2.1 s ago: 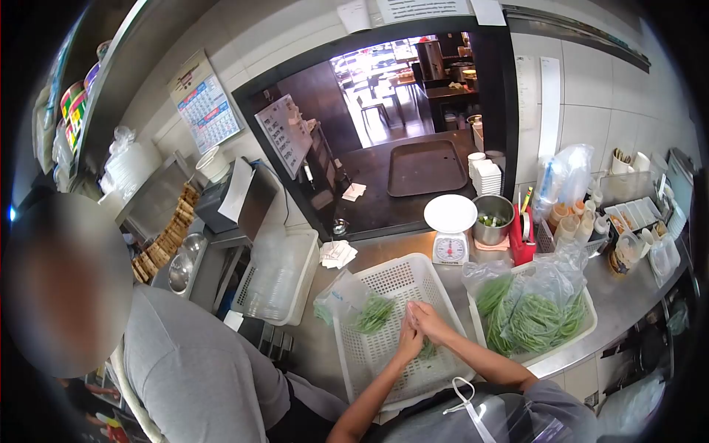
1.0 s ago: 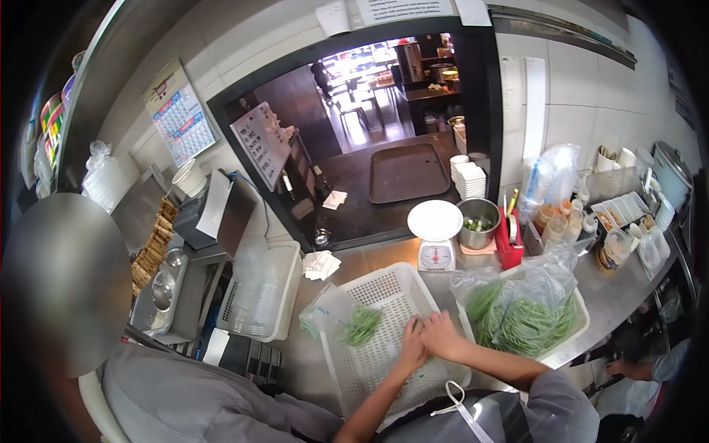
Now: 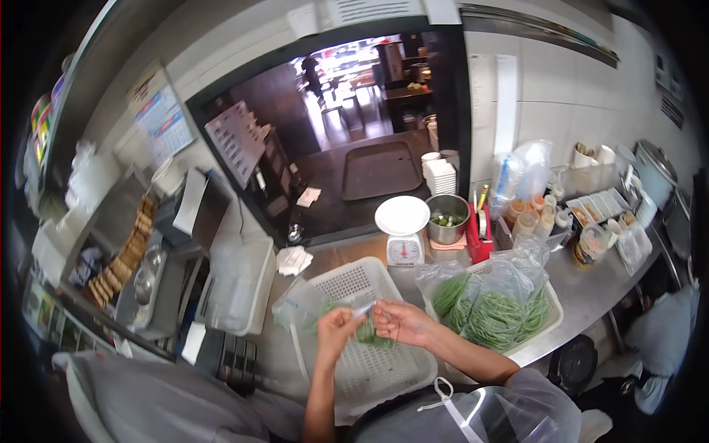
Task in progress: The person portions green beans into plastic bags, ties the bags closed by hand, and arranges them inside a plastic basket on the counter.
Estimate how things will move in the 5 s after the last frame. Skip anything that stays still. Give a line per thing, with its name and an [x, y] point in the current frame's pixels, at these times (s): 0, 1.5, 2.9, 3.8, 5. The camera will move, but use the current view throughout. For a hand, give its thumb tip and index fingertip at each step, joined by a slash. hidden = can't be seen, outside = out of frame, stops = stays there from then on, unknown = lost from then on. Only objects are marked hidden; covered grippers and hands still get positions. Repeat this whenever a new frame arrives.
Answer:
small clear bag of green beans: [374, 331] [371, 359] [383, 351] [383, 350] [388, 353]
left hand: [362, 317]/[357, 317] [368, 347]/[368, 340] [381, 341]/[380, 341] [379, 341]/[386, 345] [382, 346]/[385, 344]
right hand: [380, 302]/[381, 314] [377, 335]/[381, 346] [381, 341]/[385, 329] [383, 345]/[385, 332] [386, 347]/[384, 343]

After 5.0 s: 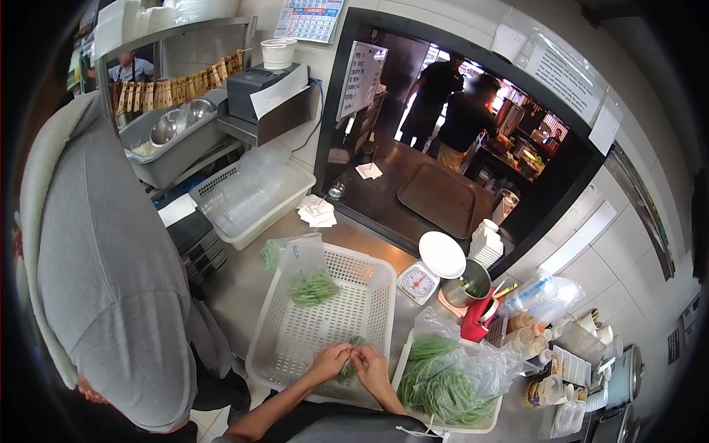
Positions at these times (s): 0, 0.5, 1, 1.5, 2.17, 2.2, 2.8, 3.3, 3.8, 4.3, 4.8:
small clear bag of green beans: [350, 361] [351, 359] [305, 320] [296, 320] stops
small clear bag of green beans: [432, 347] [432, 347] [432, 347] [432, 341] [345, 367] [346, 368] [339, 368] [342, 377] [344, 384] [337, 376] [354, 373]
left hand: [349, 351]/[352, 350] [349, 351]/[347, 357] [303, 295]/[302, 290] [363, 335]/[369, 313] [341, 377]/[338, 371] [339, 378]/[335, 371] [341, 361]/[334, 365] [344, 391]/[344, 381] [339, 385]/[341, 386] [351, 379]/[357, 367] [354, 385]/[364, 352]
right hand: [354, 355]/[356, 351] [397, 337]/[398, 334] [468, 346]/[479, 336] [453, 336]/[452, 337] [370, 379]/[377, 372] [371, 380]/[378, 374] [357, 378]/[364, 346] [334, 379]/[337, 373] [421, 348]/[514, 297] [343, 387]/[339, 380] [369, 368]/[363, 358]

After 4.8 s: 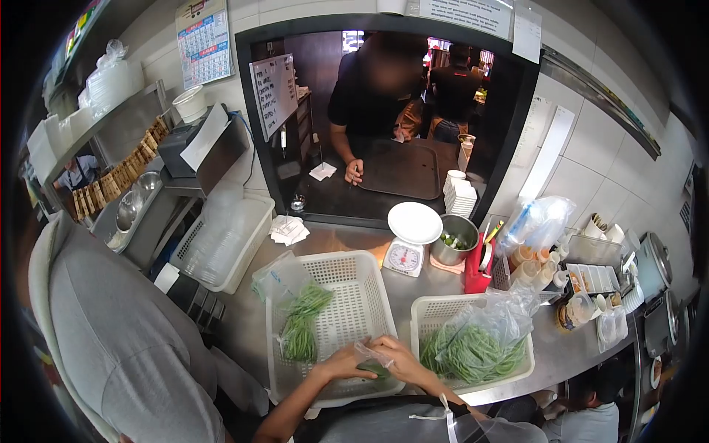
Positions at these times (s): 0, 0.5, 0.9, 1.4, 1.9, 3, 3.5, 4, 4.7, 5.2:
small clear bag of green beans: [374, 365] [353, 375] [357, 374] [335, 345] [354, 349] [367, 389] [364, 386] [363, 388] [337, 322] [354, 373]
left hand: [375, 377]/[373, 343] [347, 353]/[344, 342] [356, 359]/[361, 342] [304, 332]/[316, 321] [311, 334]/[333, 322] [362, 375]/[370, 377] [357, 366]/[368, 367] [366, 365]/[374, 365] [343, 332]/[341, 328] [340, 371]/[339, 356]
right hand: [379, 357]/[369, 350] [334, 343]/[327, 337] [342, 345]/[338, 352] [347, 344]/[369, 298] [352, 352]/[347, 330] [347, 326]/[351, 336] [369, 357]/[351, 345] [376, 367]/[381, 355] [372, 350]/[377, 362] [360, 336]/[357, 331]

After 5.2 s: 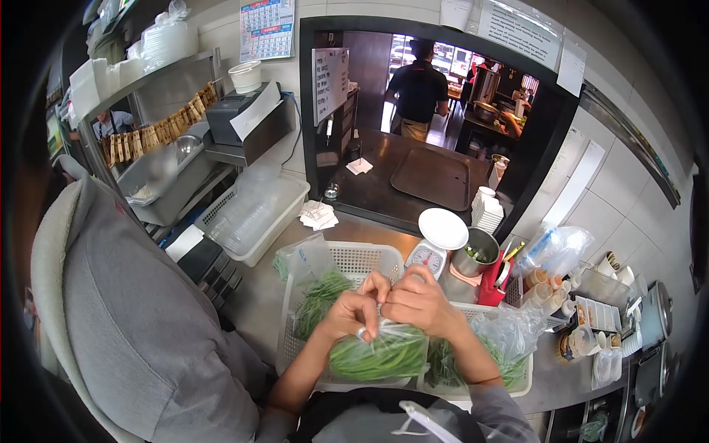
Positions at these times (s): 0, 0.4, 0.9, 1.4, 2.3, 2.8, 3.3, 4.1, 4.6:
small clear bag of green beans: [377, 352] [366, 351] [373, 321] [353, 327] [354, 334] [358, 334] [354, 336] [351, 323] [354, 322]
left hand: [367, 346]/[367, 333] [365, 332]/[363, 325] [372, 313]/[373, 307] [354, 323]/[353, 319] [351, 329]/[350, 329] [356, 329]/[353, 333] [358, 331]/[354, 330] [347, 310]/[350, 307] [350, 312]/[352, 312]
right hand: [390, 316]/[389, 310] [385, 321]/[390, 317] [384, 309]/[385, 318] [360, 327]/[360, 323] [357, 329]/[367, 317] [361, 330]/[363, 322] [359, 329]/[360, 329] [351, 315]/[354, 308] [354, 304]/[354, 304]

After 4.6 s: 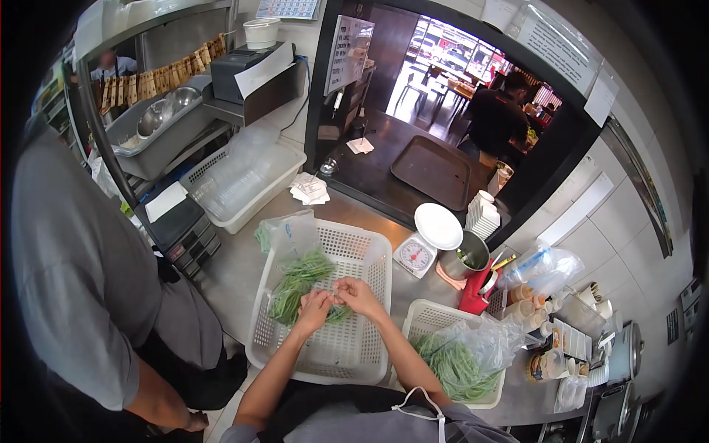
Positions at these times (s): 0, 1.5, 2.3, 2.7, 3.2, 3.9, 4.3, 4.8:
small clear bag of green beans: [332, 310] [310, 302] stops
small clear bag of green beans: hidden hidden [431, 355] [348, 348] [348, 355] [338, 364] [334, 360] [328, 360]
left hand: [330, 298]/[332, 298] [319, 313]/[327, 283] [413, 355]/[441, 320] [345, 346]/[343, 339] [342, 358]/[340, 351] [311, 367]/[305, 362] [335, 358]/[332, 346] [344, 364]/[348, 351]
right hand: [335, 291]/[336, 291] [502, 347]/[507, 343] [450, 363]/[449, 347] [367, 346]/[362, 335] [355, 361]/[353, 351] [377, 356]/[382, 348] [343, 358]/[341, 353] [324, 359]/[322, 353]

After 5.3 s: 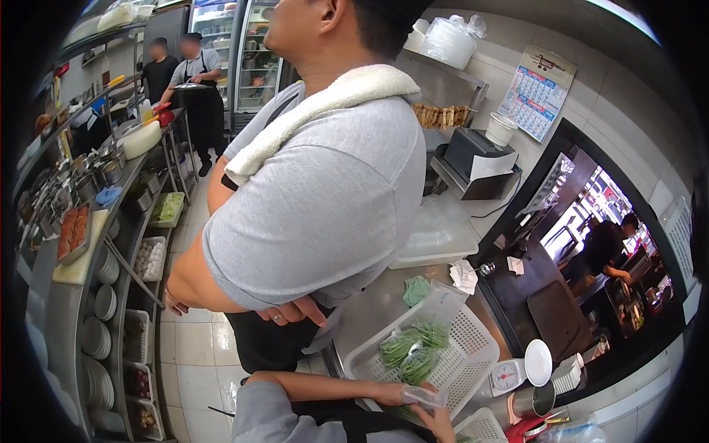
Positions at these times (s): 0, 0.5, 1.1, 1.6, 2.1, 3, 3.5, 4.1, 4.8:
small clear bag of green beans: [415, 406] [405, 403] [402, 389] [408, 384] [372, 386] [353, 404] [353, 407] [355, 400] [350, 407]
left hand: [415, 404]/[426, 400] [424, 396]/[440, 379] [381, 385]/[411, 359] [393, 422]/[397, 359] [365, 350]/[380, 374] [382, 392]/[383, 403] [380, 391]/[380, 400] [373, 381]/[372, 394] [385, 403]/[385, 398]
right hand: [413, 410]/[422, 390] [401, 383]/[397, 385] [412, 395]/[441, 348] [403, 410]/[439, 350] [402, 380]/[409, 346] [394, 355]/[399, 368] [396, 349]/[389, 354] [425, 369]/[420, 355] [411, 400]/[423, 401]

